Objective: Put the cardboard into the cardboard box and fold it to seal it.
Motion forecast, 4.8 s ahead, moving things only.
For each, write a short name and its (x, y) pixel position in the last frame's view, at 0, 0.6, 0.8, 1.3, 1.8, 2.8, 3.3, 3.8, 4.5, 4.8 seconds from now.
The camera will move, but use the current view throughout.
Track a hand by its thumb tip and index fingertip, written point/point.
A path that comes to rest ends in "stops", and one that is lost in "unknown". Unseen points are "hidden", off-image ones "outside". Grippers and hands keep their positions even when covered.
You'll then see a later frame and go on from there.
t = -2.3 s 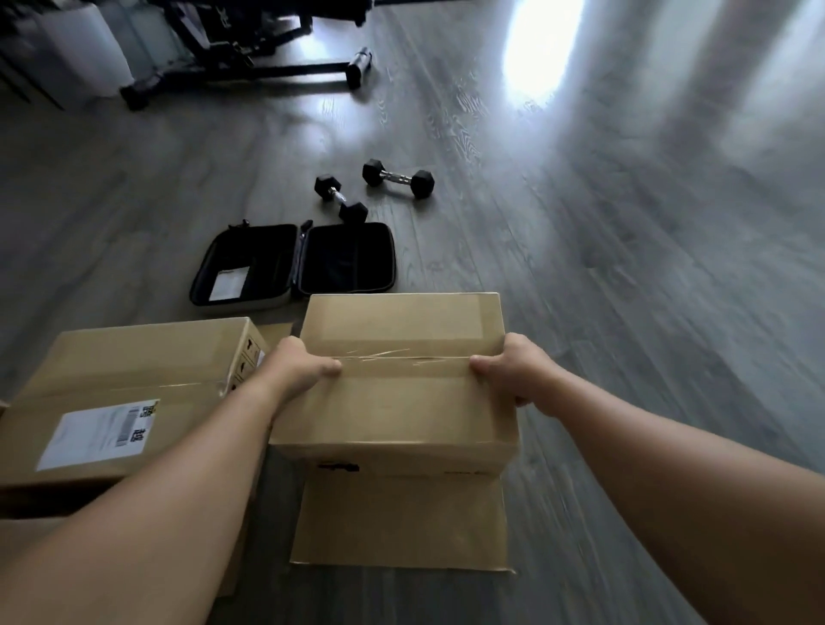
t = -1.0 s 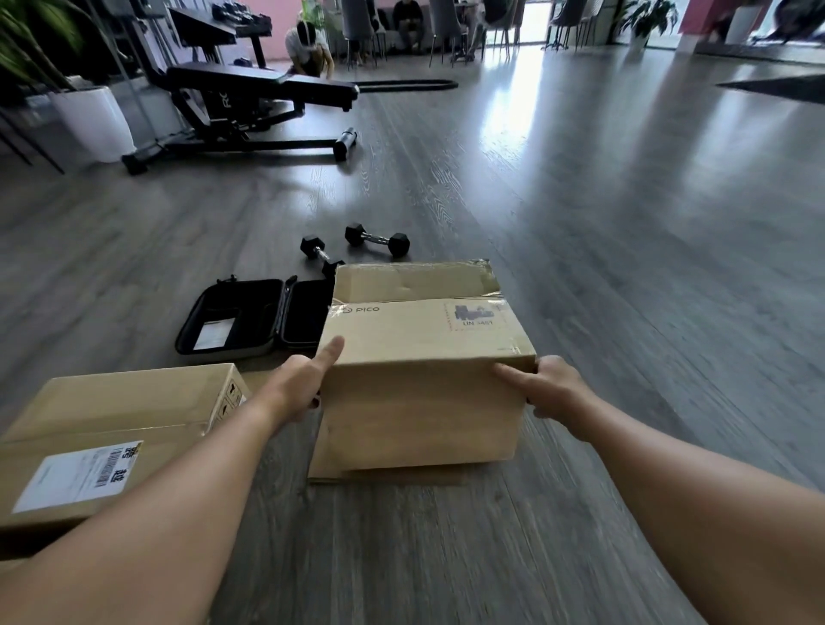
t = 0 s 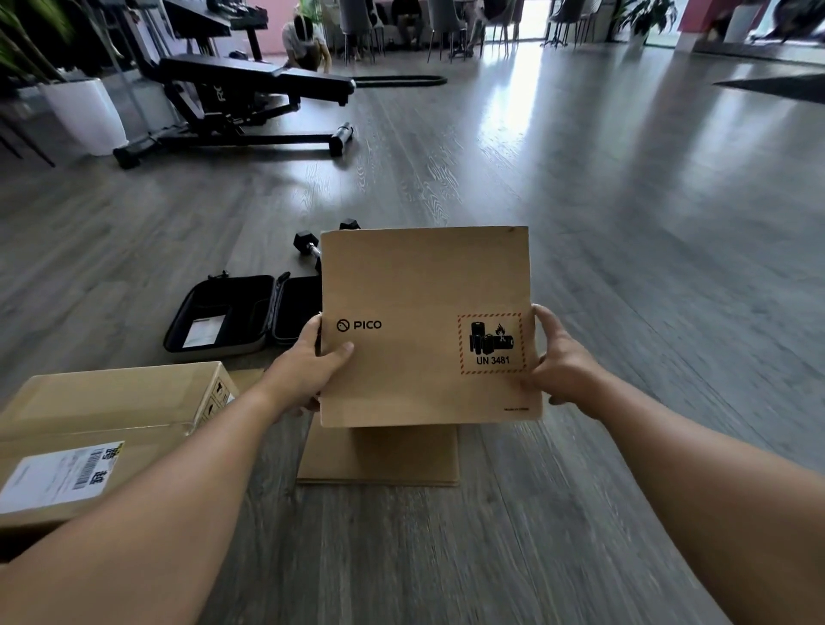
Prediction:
brown PICO cardboard box: (428, 330) (451, 348) (464, 361) (458, 369) (460, 376) (456, 364) (460, 372) (535, 372) (617, 376) (615, 380)
left hand: (351, 341)/(329, 315) (362, 334)/(362, 326) (366, 360)/(376, 369) (334, 404)/(365, 406) (357, 400)/(372, 401) (377, 395)/(362, 380) (423, 414)/(388, 408) (493, 423)/(458, 381) (503, 421)/(474, 369) (375, 442)/(362, 412)
right hand: (526, 373)/(528, 307) (548, 341)/(544, 313) (565, 370)/(552, 349) (575, 392)/(560, 399) (566, 433)/(553, 406) (534, 398)/(553, 381) (522, 411)/(550, 413) (607, 420)/(654, 401) (501, 418)/(494, 380) (428, 437)/(433, 430)

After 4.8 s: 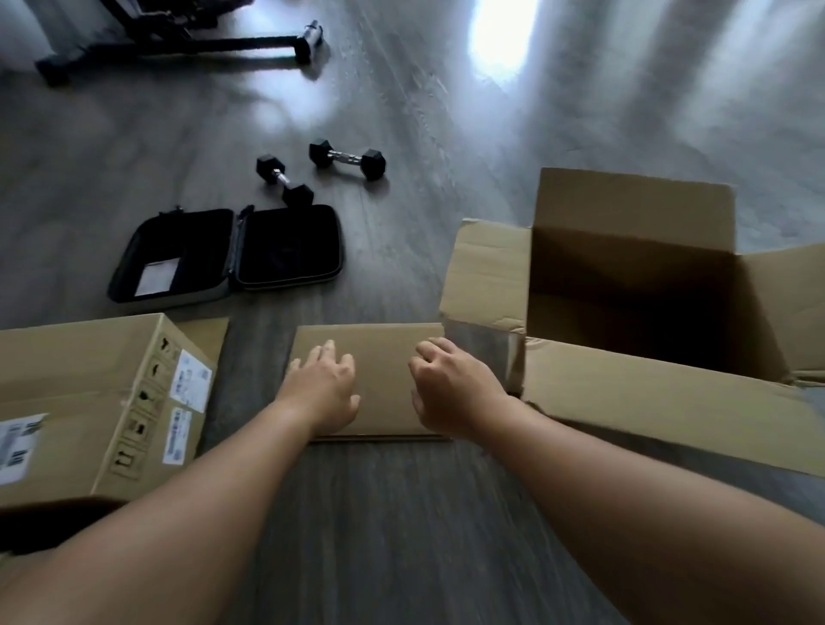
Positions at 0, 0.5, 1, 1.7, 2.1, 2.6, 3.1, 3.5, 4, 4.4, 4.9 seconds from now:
brown PICO cardboard box: (644, 322) (644, 322) (644, 322) (644, 322) (644, 322) (644, 322) (539, 315) (487, 312) stops
flat cardboard sheets: (374, 379) (354, 377) (341, 369) (377, 243) (603, 261) (651, 332) (490, 320) (490, 320) (490, 320) hidden hidden
left hand: (355, 397)/(339, 363) (307, 425)/(294, 416) (284, 419)/(266, 399) (297, 319)/(260, 278) (496, 321)/(482, 303) (576, 379)/(545, 323) (476, 369)/(456, 328) (406, 372)/(387, 352) (349, 370)/(362, 320) (366, 365)/(396, 324) (385, 322)/(378, 330)
right hand: (415, 392)/(421, 383) (411, 401)/(433, 396) (385, 404)/(411, 385) (447, 317)/(478, 293) (657, 344)/(684, 318) (706, 367)/(733, 350) (604, 354)/(633, 374) (555, 359)/(588, 369) (594, 355)/(624, 336) (632, 377)/(583, 339) (594, 328)/(620, 312)

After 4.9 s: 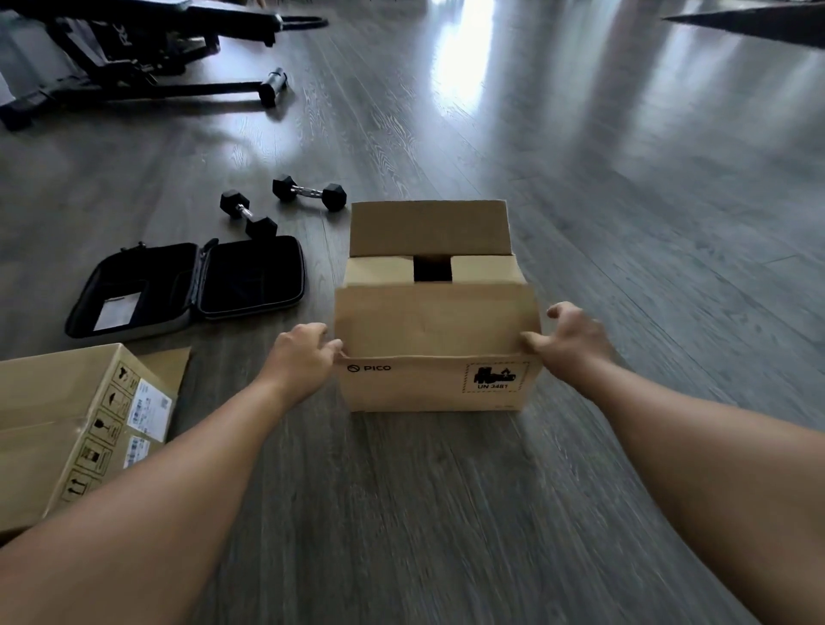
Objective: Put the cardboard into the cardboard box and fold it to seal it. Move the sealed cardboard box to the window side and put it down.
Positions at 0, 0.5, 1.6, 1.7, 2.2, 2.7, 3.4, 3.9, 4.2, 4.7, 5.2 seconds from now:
brown PICO cardboard box: (436, 322) (442, 353) (465, 392) (465, 392) (454, 383) (375, 336) hidden hidden hidden hidden hidden
left hand: (336, 339)/(331, 347) (361, 367)/(346, 325) (388, 379)/(368, 367) (388, 378)/(360, 373) (393, 375)/(373, 343) (318, 320)/(277, 307) unknown
right hand: (524, 333)/(547, 318) (531, 340)/(543, 339) (541, 375)/(549, 348) (530, 382)/(540, 361) (513, 360)/(526, 332) (430, 292)/(442, 270) unknown

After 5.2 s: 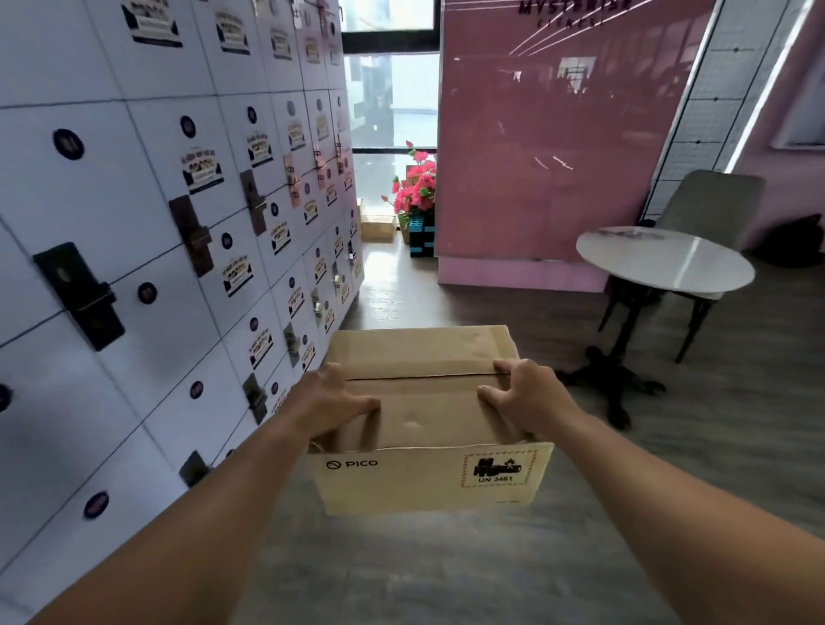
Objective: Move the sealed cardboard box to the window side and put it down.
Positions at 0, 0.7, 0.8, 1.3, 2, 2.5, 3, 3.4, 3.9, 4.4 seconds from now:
brown PICO cardboard box: (428, 417) (428, 252) (425, 239) (411, 201) (402, 172) (391, 162) (381, 153) (372, 153) (370, 157) (375, 174)
left hand: (383, 400)/(355, 393) (408, 245)/(390, 242) (405, 233)/(389, 231) (397, 195)/(384, 195) (392, 170)/(381, 171) (381, 158)/(373, 160) (373, 151)/(366, 152) (364, 152)/(357, 153) (360, 156)/(357, 156) (364, 174)/(363, 173)
right hand: (475, 389)/(490, 376) (451, 241)/(458, 240) (446, 230)/(453, 230) (427, 191)/(433, 192) (414, 167)/(418, 168) (401, 156)/(405, 156) (390, 149)/(393, 150) (381, 150)/(383, 150) (378, 155)/(381, 156) (383, 174)/(387, 175)

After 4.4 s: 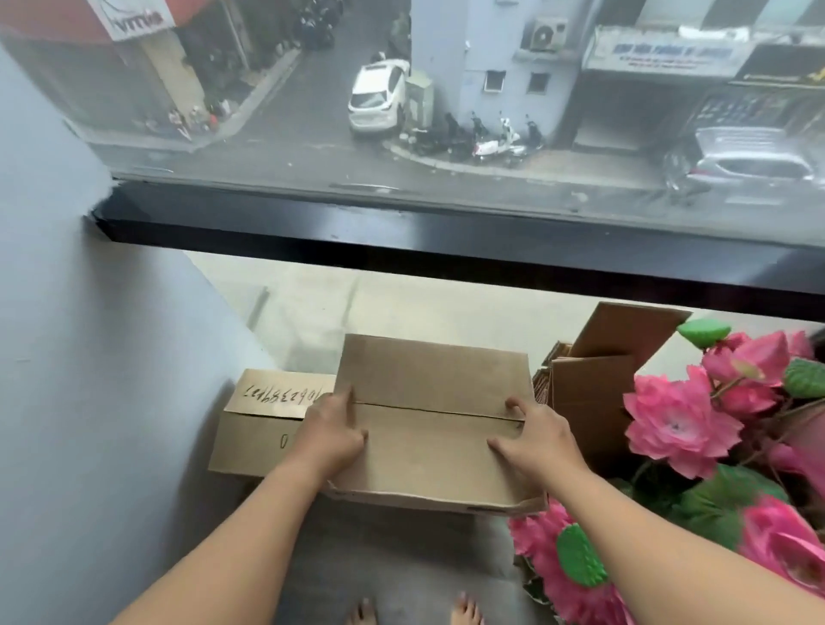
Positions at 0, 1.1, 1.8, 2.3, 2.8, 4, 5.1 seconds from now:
brown PICO cardboard box: (433, 423) (432, 442) (439, 452) (439, 452) hidden hidden hidden
left hand: (363, 427)/(358, 399) (380, 449)/(375, 418) (421, 381)/(405, 371) (712, 433)/(639, 386) unknown
right hand: (487, 440)/(503, 409) (467, 456)/(484, 434) (513, 406)/(535, 395) outside unknown

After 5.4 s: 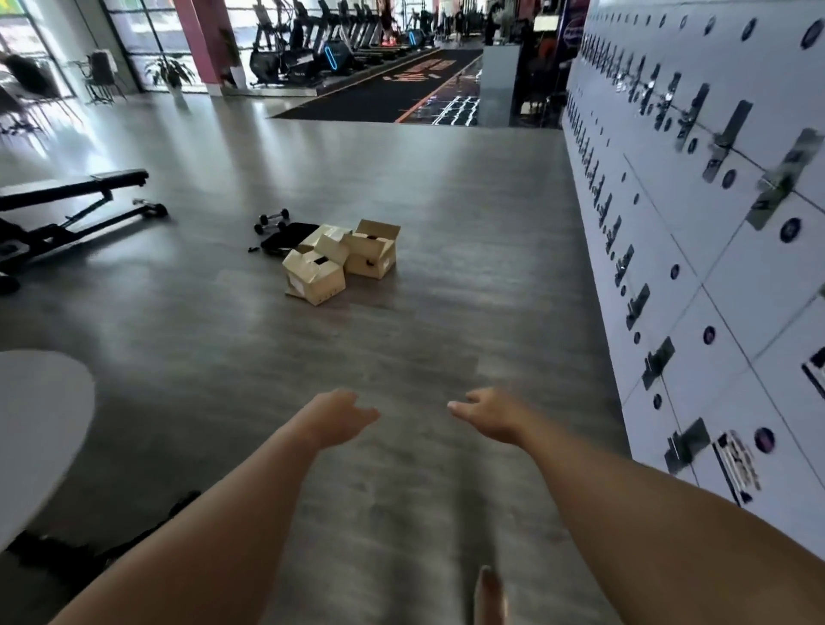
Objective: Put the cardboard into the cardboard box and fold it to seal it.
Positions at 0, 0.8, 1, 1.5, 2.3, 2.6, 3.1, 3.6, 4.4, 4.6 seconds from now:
left hand: (377, 406)/(355, 404) (400, 214)/(394, 216) (404, 193)/(396, 199) (409, 165)/(400, 173) (385, 176)/(378, 184) (380, 210)/(375, 216) (372, 250)/(361, 246) (380, 247)/(368, 247) (373, 243)/(363, 243) (381, 237)/(374, 239)
right hand: (445, 403)/(467, 401) (446, 210)/(457, 222) (440, 188)/(450, 196) (433, 160)/(440, 167) (397, 170)/(398, 175) (395, 206)/(394, 209) (389, 243)/(391, 243) (386, 241)/(387, 240) (390, 237)/(391, 232) (396, 232)/(399, 228)

